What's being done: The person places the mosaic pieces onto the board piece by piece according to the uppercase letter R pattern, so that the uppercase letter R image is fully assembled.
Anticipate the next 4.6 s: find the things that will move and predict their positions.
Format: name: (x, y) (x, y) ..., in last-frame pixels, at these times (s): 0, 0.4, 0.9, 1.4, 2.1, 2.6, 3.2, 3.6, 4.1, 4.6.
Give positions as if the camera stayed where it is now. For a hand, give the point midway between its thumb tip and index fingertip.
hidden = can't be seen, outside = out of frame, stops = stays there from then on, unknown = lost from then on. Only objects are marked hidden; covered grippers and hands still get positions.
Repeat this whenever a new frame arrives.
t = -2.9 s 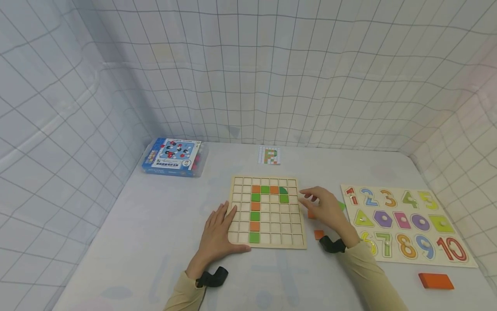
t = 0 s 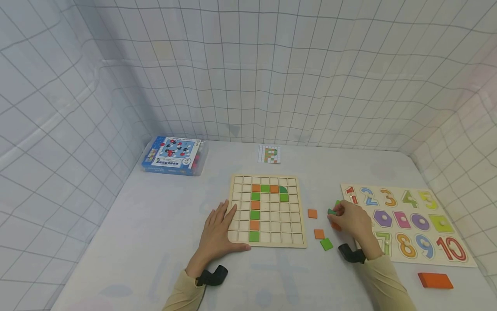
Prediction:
dark green quarter-circle tile: (332, 213) (331, 212) (331, 211) (323, 205) (288, 204) stops
right hand: (324, 216) (324, 215) (322, 213) (316, 206) (280, 203) (273, 205) (272, 206) (271, 207) (289, 195) (307, 197)

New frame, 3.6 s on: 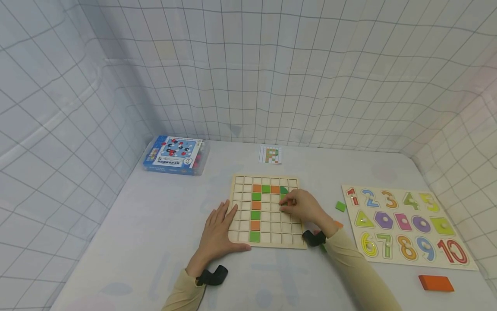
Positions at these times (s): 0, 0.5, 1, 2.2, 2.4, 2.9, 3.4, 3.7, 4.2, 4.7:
orange square tile: (313, 214) (313, 214) (313, 214) (313, 214) (313, 214) (313, 214) (314, 214) (314, 215) (294, 208) (277, 205)
right hand: (272, 207) (290, 196) (307, 198) (306, 211) (305, 212) (305, 214) (305, 216) (304, 217) (284, 209) (268, 206)

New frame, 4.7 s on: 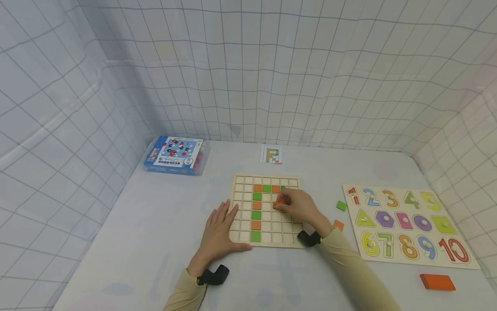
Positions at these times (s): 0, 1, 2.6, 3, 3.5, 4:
right hand: (269, 205) (269, 208) (331, 203) (330, 205) stops

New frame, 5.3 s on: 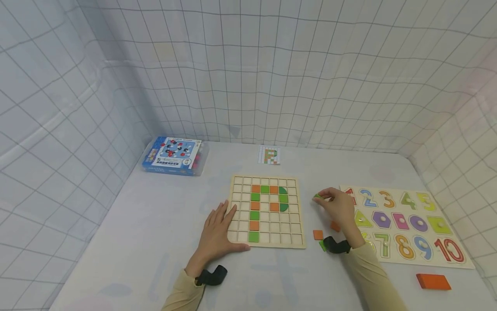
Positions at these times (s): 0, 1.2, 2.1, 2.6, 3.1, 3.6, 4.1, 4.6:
light green square tile: (318, 199) (265, 205) stops
right hand: (308, 198) (255, 204) (259, 206) (290, 196) (324, 204) (327, 213) (326, 219) (327, 226)

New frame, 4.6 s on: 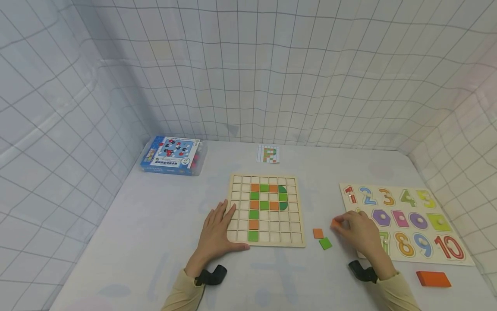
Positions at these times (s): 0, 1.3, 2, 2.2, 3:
orange square tile: (335, 224) (299, 210) (266, 212) (265, 212) (264, 215)
right hand: (326, 224) (291, 212) (257, 212) (257, 213) (256, 217)

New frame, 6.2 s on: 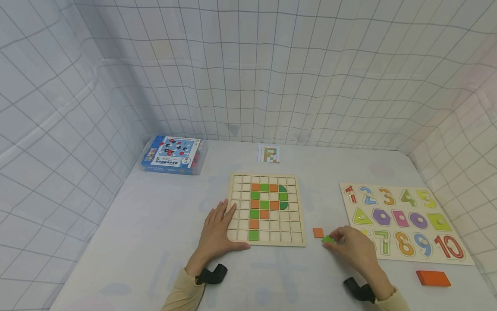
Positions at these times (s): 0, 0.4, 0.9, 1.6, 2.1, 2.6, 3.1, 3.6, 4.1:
light green square tile: (328, 240) (330, 241) (324, 240) (280, 225) (275, 223) stops
right hand: (319, 243) (320, 243) (315, 242) (274, 226) (266, 223) (266, 225) (267, 226) (284, 215) (303, 217)

